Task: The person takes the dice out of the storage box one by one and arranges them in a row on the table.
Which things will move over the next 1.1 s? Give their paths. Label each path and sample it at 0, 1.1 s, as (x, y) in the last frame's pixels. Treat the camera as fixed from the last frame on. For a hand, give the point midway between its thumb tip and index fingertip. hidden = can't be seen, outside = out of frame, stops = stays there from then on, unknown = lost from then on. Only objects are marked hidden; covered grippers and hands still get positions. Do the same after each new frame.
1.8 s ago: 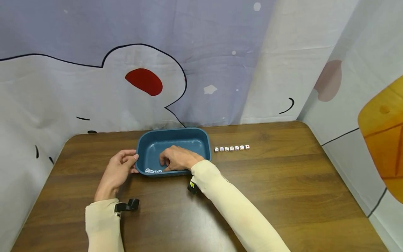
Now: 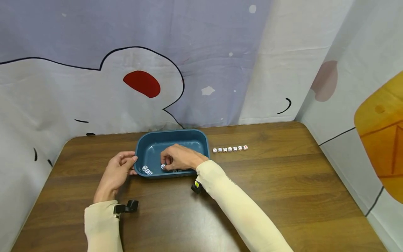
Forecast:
small white die: (163, 167) (178, 162)
right hand: (163, 167) (177, 163)

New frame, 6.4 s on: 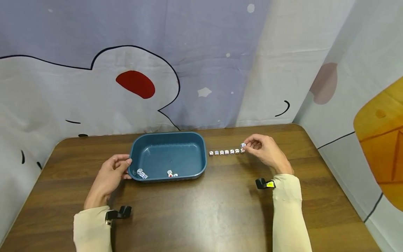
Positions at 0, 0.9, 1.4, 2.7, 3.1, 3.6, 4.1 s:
small white die: (244, 146) (249, 145) (251, 145) (251, 149) (249, 150) stops

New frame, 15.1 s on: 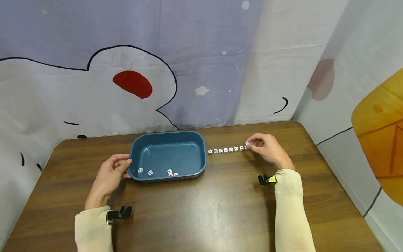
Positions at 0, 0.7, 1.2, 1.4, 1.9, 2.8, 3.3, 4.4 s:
right hand: (244, 145) (248, 145) (249, 146) (250, 147) (250, 147) (250, 146) (249, 146) (224, 148)

